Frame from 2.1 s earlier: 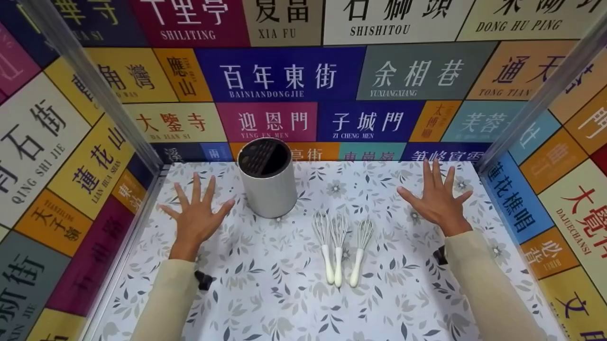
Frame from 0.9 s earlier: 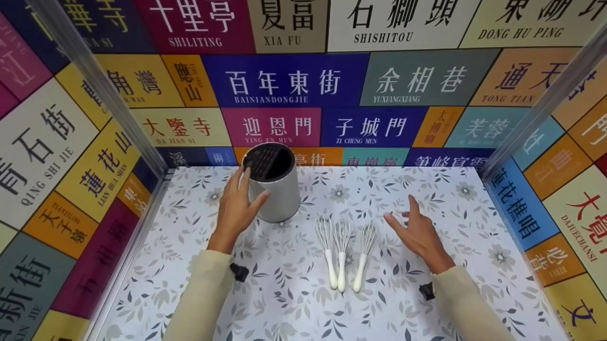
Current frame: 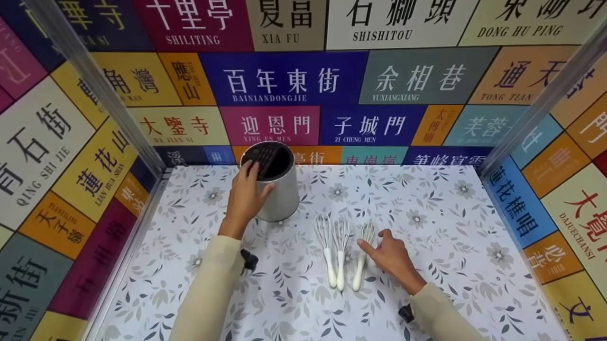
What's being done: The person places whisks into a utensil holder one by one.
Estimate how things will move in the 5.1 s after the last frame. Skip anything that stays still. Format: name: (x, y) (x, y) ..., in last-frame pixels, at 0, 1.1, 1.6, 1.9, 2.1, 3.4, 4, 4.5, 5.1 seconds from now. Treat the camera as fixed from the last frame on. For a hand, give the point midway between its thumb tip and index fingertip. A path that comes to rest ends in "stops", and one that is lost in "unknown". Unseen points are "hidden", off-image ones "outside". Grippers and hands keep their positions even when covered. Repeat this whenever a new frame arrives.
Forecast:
white-handled wire whisk: (362, 254) (363, 254) (361, 241) (359, 231) (358, 225) (327, 155) (313, 139) (302, 132) (287, 132)
right hand: (374, 233) (368, 252) (366, 238) (362, 227) (361, 221) (329, 157) (316, 140) (306, 132) (290, 130)

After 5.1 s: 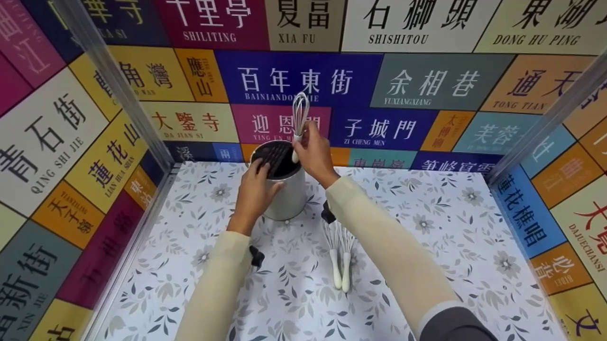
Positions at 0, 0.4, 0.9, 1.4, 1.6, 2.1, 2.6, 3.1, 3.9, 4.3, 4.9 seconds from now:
white-handled wire whisk: (299, 132) (300, 140) (297, 146) (294, 150) stops
right hand: (302, 130) (304, 137) (304, 139) (304, 140) (306, 140) (321, 137) (361, 147) (371, 198) (360, 241) (356, 245) (351, 248)

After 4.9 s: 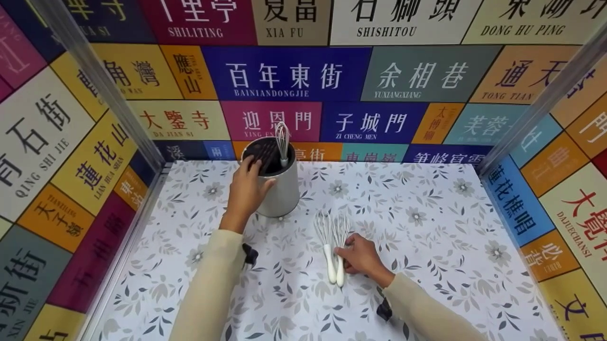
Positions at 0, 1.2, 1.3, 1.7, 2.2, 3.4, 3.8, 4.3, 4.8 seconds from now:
white-handled wire whisk: (340, 248) (337, 233) (337, 229) (337, 212) (330, 189) (304, 123) (295, 123) (290, 136) (290, 141)
right hand: (345, 242) (344, 224) (343, 220) (343, 204) (335, 182) (309, 120) (301, 119) (298, 129) (300, 132)

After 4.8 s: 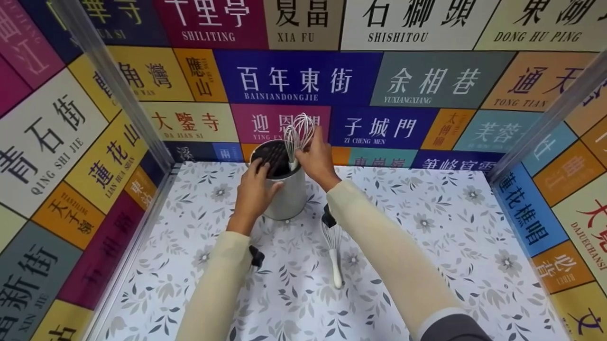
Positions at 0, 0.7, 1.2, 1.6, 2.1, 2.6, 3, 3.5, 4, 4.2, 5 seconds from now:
white-handled wire whisk: (333, 251) (333, 251) (333, 251) (333, 251) (333, 251) (333, 251) (333, 251) (333, 250) (333, 233) (331, 218) (311, 152)
right hand: (309, 135) (305, 141) (311, 143) (329, 142) (346, 179) (343, 219) (340, 238) (339, 246) (339, 226) (336, 212) (316, 152)

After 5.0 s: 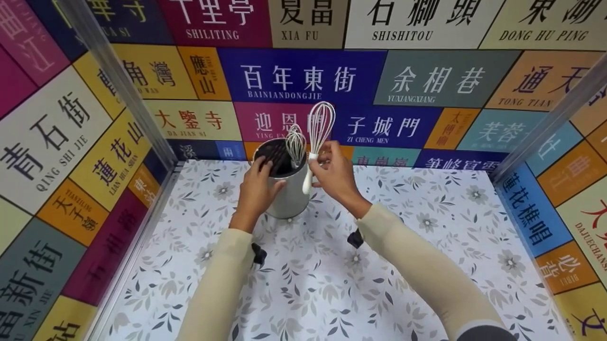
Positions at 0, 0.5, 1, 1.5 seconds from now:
white-handled wire whisk: (315, 151) (301, 133) (290, 141) (289, 151)
right hand: (319, 151) (307, 132) (298, 138) (298, 143)

